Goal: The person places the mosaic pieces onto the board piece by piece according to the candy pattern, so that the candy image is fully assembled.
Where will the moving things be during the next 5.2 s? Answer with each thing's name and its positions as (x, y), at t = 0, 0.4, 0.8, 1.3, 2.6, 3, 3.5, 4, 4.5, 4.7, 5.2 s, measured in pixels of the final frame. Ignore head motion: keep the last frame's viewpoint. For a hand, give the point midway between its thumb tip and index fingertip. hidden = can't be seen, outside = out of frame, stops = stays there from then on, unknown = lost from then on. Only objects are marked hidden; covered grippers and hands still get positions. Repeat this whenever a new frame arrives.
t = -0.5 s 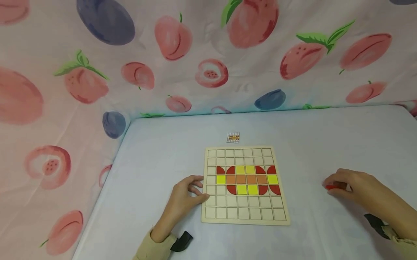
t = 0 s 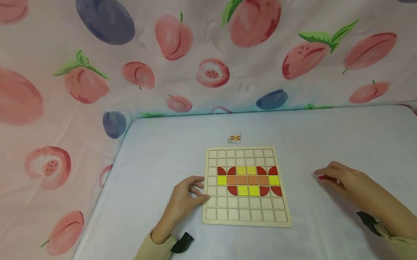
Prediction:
red quarter-circle mosaic piece: (324, 177) (320, 176) (307, 178) (281, 178) (240, 181) (231, 184) (223, 187) (221, 189) (221, 190) (221, 190) hidden
right hand: (319, 181) (314, 182) (301, 182) (279, 181) (240, 184) (231, 186) (224, 187) (221, 190) stops

